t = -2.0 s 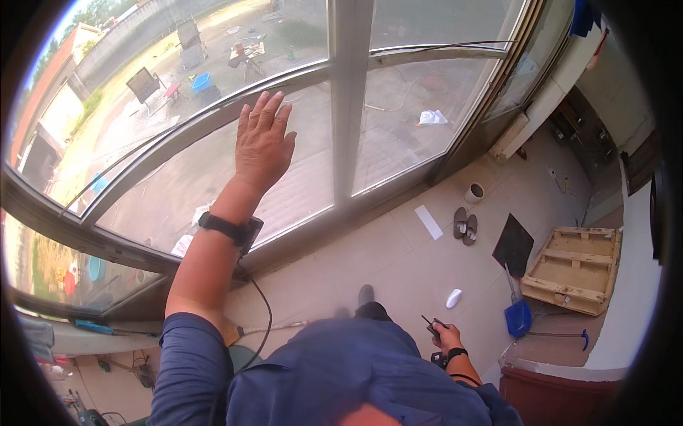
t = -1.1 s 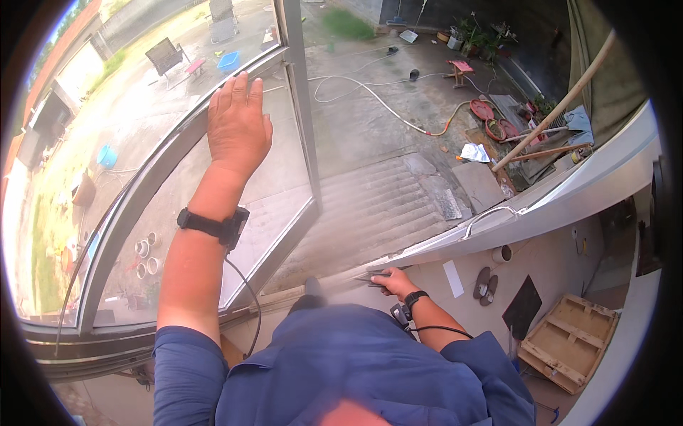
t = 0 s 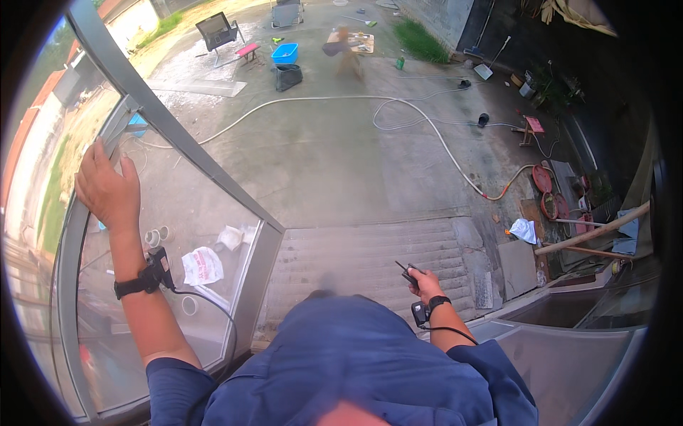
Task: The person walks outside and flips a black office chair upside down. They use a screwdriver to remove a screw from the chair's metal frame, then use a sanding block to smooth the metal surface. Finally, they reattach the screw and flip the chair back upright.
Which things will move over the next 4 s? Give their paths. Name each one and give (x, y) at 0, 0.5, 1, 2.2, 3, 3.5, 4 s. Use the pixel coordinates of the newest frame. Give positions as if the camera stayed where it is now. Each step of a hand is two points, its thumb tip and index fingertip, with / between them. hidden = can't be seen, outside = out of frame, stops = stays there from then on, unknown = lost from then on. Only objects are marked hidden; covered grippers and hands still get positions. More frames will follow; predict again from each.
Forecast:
metal-framed glass door: (112, 192) (115, 210) (182, 302) (293, 397) (234, 306) hidden hidden
black folding screwdriver multi-tool: (411, 277) (408, 207) (407, 171) (397, 160) (376, 134) (327, 103) (264, 69)
left hand: (116, 157)/(98, 138) (88, 159)/(75, 159) (136, 261)/(105, 274) (390, 384)/(388, 381) (242, 223)/(247, 236) (220, 173)/(223, 185) (201, 131)/(204, 138)
right hand: (410, 270)/(413, 273) (406, 201)/(410, 205) (403, 167)/(406, 170) (394, 158)/(396, 160) (373, 130)/(378, 133) (323, 99)/(328, 104) (262, 66)/(264, 70)

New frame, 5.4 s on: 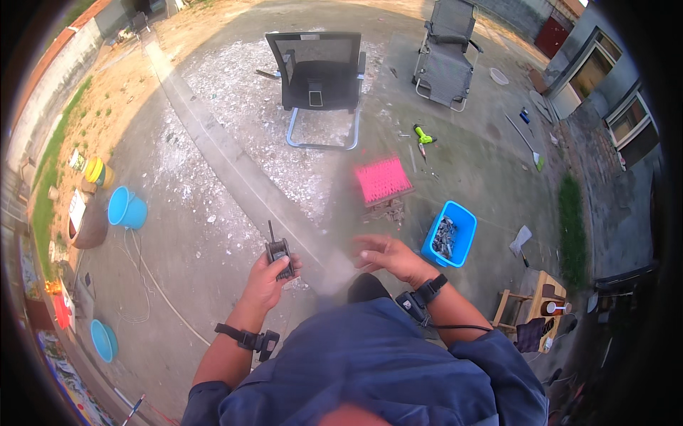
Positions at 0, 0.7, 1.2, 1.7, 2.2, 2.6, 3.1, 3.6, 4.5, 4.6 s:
black folding screwdriver multi-tool: (279, 256) (240, 120) (251, 59) (250, 52) (253, 34) (261, 17) (266, 17) (298, 93) (291, 81) (290, 80)
left hand: (285, 258)/(286, 251) (249, 119)/(244, 117) (256, 55)/(253, 57) (255, 49)/(249, 51) (255, 31)/(254, 33) (265, 12)/(262, 14) (272, 13)/(266, 17) (299, 88)/(298, 92) (291, 77)/(293, 77) (291, 76)/(292, 77)
right hand: (364, 254)/(356, 240) (356, 77)/(360, 76) (356, 54)/(368, 42) (355, 55)/(352, 47) (355, 51)/(352, 48) (353, 58)/(354, 55) (354, 49)/(357, 52) (360, 43)/(363, 48) (345, 33)/(350, 42) (344, 33)/(349, 42)

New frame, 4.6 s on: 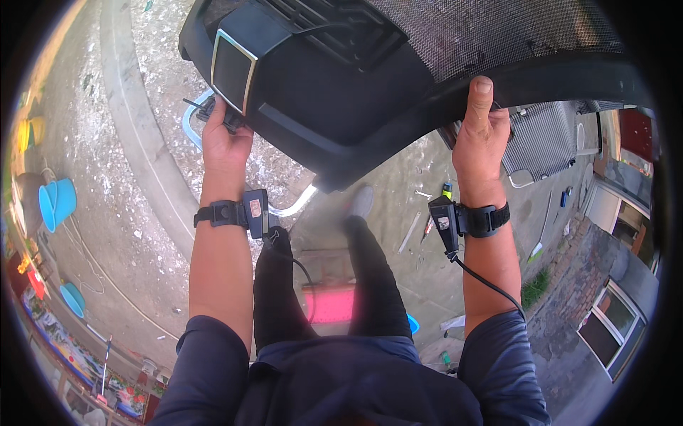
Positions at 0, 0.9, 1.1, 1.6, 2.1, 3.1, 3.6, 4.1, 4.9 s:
black folding screwdriver multi-tool: (216, 112) (178, 170) (169, 161) (165, 132) (174, 146) (213, 153) (225, 153) (255, 158) (268, 159)
black office chair with chrome frame: (331, 72) (373, 85) (384, 93) (391, 109) (392, 120) (400, 116) (405, 120) (412, 117) (415, 118)
left hand: (219, 98)/(226, 92) (188, 165)/(184, 159) (180, 158)/(178, 149) (181, 133)/(179, 121) (190, 147)/(186, 136) (233, 160)/(226, 143) (246, 160)/(237, 142) (280, 169)/(269, 144) (292, 171)/(280, 145)
right hand: (485, 75)/(469, 109) (529, 112)/(504, 114) (522, 127)/(500, 125) (489, 175)/(469, 168) (477, 181)/(458, 180) (446, 173)/(445, 177) (430, 168)/(452, 164) (442, 169)/(459, 166) (444, 169)/(462, 165)

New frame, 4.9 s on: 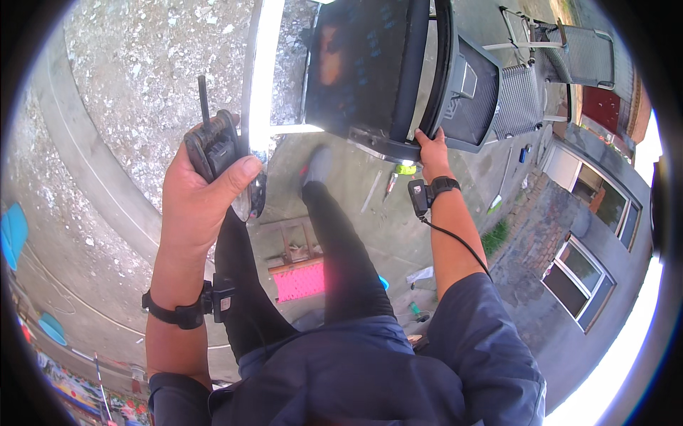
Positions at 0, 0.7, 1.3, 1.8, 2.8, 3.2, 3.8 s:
black folding screwdriver multi-tool: (216, 146) (187, 165) (176, 185) (171, 232) (175, 228) (176, 224) (237, 242)
left hand: (252, 160)/(231, 122) (216, 172)/(201, 144) (195, 186)/(189, 165) (186, 234)/(180, 215) (193, 233)/(185, 215) (192, 230)/(185, 213) (243, 255)/(230, 237)
right hand: (417, 131)/(434, 127) (412, 131)/(432, 129) (413, 136)/(432, 131) (401, 147)/(424, 137) (221, 92)/(237, 78) (228, 163)/(237, 136) (295, 244)/(297, 229)

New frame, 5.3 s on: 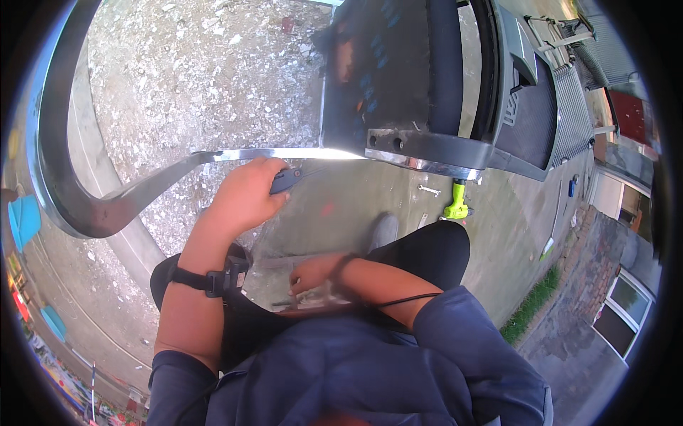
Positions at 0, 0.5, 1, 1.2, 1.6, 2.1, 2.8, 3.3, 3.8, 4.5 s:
black folding screwdriver multi-tool: (284, 180) (275, 178) (256, 193) (248, 194) (233, 196) (228, 197) (229, 174) (250, 166) (289, 137) (289, 135)
black office chair with chrome frame: (406, 80) (407, 76) (400, 62) (402, 54) (398, 55) (396, 63) (399, 57) (390, 75) (399, 90) (400, 100)
left hand: (282, 196)/(281, 173) (271, 201)/(268, 178) (247, 217)/(243, 191) unknown
right hand: (294, 295)/(296, 286) (373, 184)/(381, 171) (428, 126)/(437, 118) (427, 117)/(434, 114) (429, 116)/(438, 114) (425, 118)/(436, 110) (489, 151)/(468, 153) (450, 162)/(472, 134) (434, 154)/(448, 129) (443, 163)/(456, 134)

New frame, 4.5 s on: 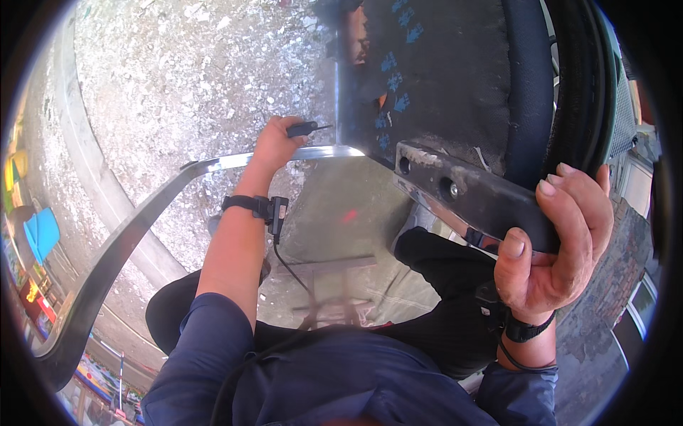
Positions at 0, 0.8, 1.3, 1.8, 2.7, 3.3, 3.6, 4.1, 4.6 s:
black folding screwdriver multi-tool: (301, 129) (298, 126) (297, 124) (299, 123) (333, 183) stops
black office chair with chrome frame: (443, 91) (441, 93) (445, 95) (444, 95) (450, 98) (449, 93) (452, 94) (453, 82) (452, 80)
left hand: (305, 140)/(301, 124) (295, 117)/(291, 116) (293, 119)/(288, 113) (293, 106)/(292, 117) (336, 145)/(333, 140) (332, 128)/(328, 130) stops
right hand: (516, 230)/(543, 182) (518, 240)/(547, 186) (519, 238)/(546, 185) (521, 239)/(547, 185) (519, 233)/(546, 182) (526, 250)/(549, 192) (525, 256)/(547, 196) (518, 252)/(545, 201) (518, 252)/(546, 200)

